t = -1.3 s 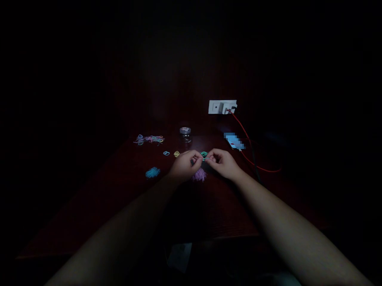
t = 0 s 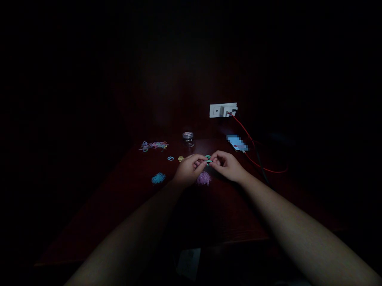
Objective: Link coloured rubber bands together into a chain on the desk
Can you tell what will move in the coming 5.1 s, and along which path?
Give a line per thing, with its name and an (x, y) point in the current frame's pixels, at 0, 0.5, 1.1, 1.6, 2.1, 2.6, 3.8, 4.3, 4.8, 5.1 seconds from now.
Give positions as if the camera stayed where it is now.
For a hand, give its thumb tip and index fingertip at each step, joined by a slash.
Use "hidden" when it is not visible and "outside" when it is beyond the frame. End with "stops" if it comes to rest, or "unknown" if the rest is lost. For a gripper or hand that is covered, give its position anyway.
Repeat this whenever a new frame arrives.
green rubber band: (208, 161) (208, 161) (208, 159) (207, 160) (207, 160) (208, 160) (209, 160) (208, 161) (210, 160) (217, 151)
right hand: (209, 164)/(212, 163) (209, 165)/(208, 161) (211, 161)/(209, 160) (210, 162)/(210, 162) (210, 162)/(210, 161) (210, 162)/(210, 162) (210, 163)/(210, 163) (209, 163)/(210, 164) (212, 160)/(211, 161) (221, 153)/(220, 154)

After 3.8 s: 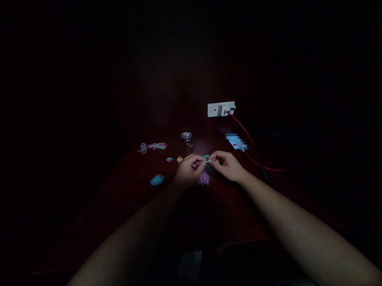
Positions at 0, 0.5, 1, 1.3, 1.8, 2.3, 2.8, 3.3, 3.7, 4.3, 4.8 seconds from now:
green rubber band: (208, 160) (207, 161) (208, 160) (216, 151) (206, 159) (206, 159) hidden hidden hidden hidden hidden
pink rubber band chain: (206, 161) (205, 163) (205, 161) (201, 158) (197, 156) (130, 155) hidden hidden hidden (154, 148) (201, 154)
left hand: (205, 163)/(207, 162) (205, 163)/(206, 162) (202, 162)/(204, 161) (199, 159)/(200, 159) (194, 158)/(196, 157) (126, 157)/(128, 154) (146, 159)/(147, 157) (143, 152)/(142, 153) (141, 151)/(141, 153) (154, 148)/(152, 147) (202, 155)/(198, 154)
right hand: (209, 163)/(209, 163) (208, 163)/(209, 164) (211, 159)/(210, 161) (220, 152)/(220, 154) (212, 150)/(213, 151) (212, 150)/(214, 152) (202, 158)/(204, 161) (204, 157)/(206, 159) (204, 157)/(206, 159) (202, 158)/(201, 160) (205, 154)/(201, 156)

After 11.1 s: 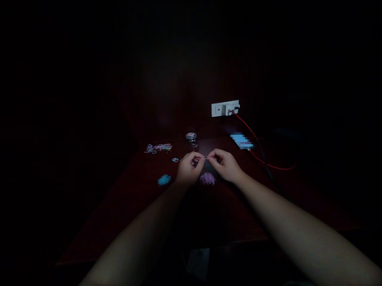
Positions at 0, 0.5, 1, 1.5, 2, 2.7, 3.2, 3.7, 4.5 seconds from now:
pink rubber band chain: (206, 158) (206, 157) (185, 156) hidden hidden hidden hidden hidden hidden
left hand: (203, 160)/(204, 159) (201, 159)/(202, 158) (182, 157)/(183, 155) (159, 179)/(161, 178) (171, 179)/(167, 171) (165, 169)/(164, 170) (166, 158)/(167, 154) unknown

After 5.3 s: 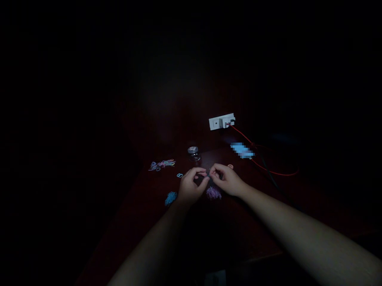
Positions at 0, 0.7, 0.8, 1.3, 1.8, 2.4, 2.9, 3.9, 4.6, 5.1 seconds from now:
left hand: (207, 178)/(206, 171) (208, 177)/(209, 176) (208, 177)/(209, 177) (208, 177)/(209, 177) (208, 177)/(208, 175) (207, 178)/(207, 177) (207, 179)/(207, 178) (208, 179)/(207, 180) (208, 178)/(208, 176) (207, 181)/(207, 182)

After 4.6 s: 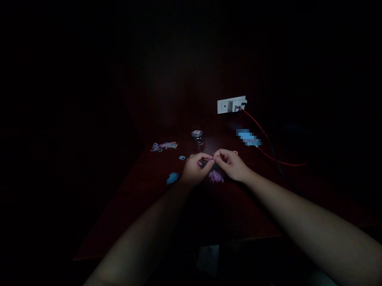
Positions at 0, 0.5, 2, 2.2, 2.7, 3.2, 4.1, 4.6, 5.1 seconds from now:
right hand: (213, 158)/(215, 162) (216, 166)/(217, 167) (217, 163)/(219, 164) (216, 163)/(219, 164) (216, 162)/(219, 164) (216, 161)/(219, 164) (215, 163)/(218, 164) (216, 161)/(219, 162) (215, 160)/(221, 166)

